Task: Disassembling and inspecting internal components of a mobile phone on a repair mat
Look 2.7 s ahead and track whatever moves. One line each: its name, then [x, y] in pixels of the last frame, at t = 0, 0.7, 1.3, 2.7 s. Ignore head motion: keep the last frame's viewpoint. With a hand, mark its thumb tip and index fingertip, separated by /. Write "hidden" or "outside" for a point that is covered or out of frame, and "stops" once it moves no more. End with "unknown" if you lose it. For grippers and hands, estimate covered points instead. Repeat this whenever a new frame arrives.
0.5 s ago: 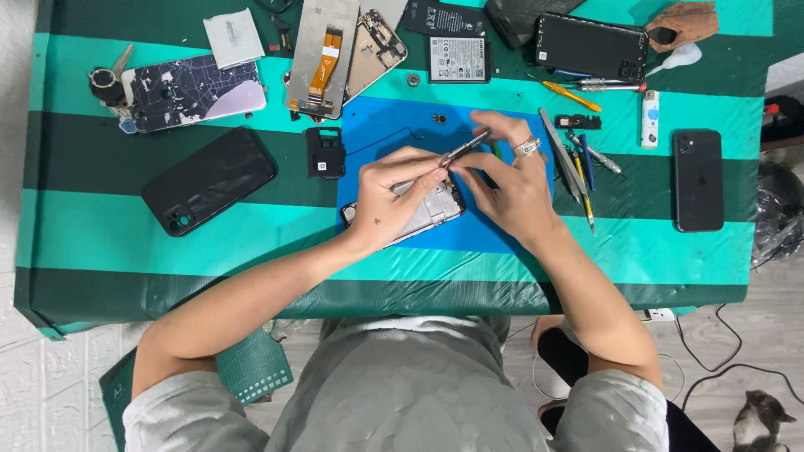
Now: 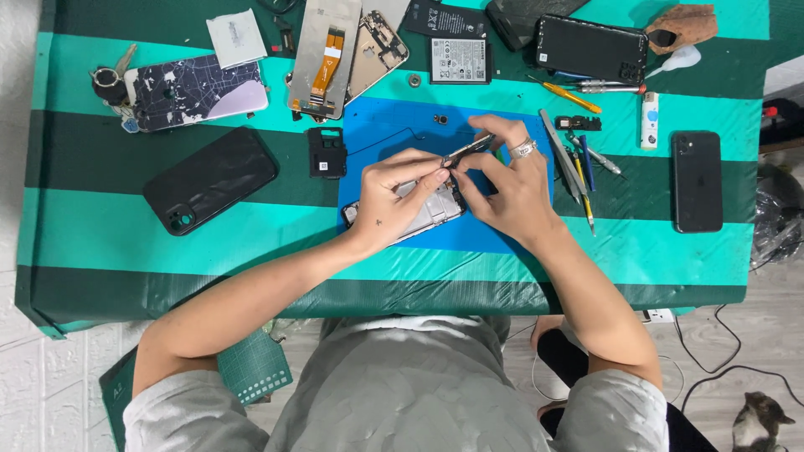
phone circuit board: [467, 149] [421, 91] [430, 101] [436, 126]
left hand: [444, 169]/[453, 165] [410, 128]/[416, 115] [417, 130]/[422, 120] [429, 148]/[425, 148]
right hand: [457, 164]/[462, 171] [488, 127]/[495, 130] [467, 117]/[470, 123] [458, 138]/[476, 105]

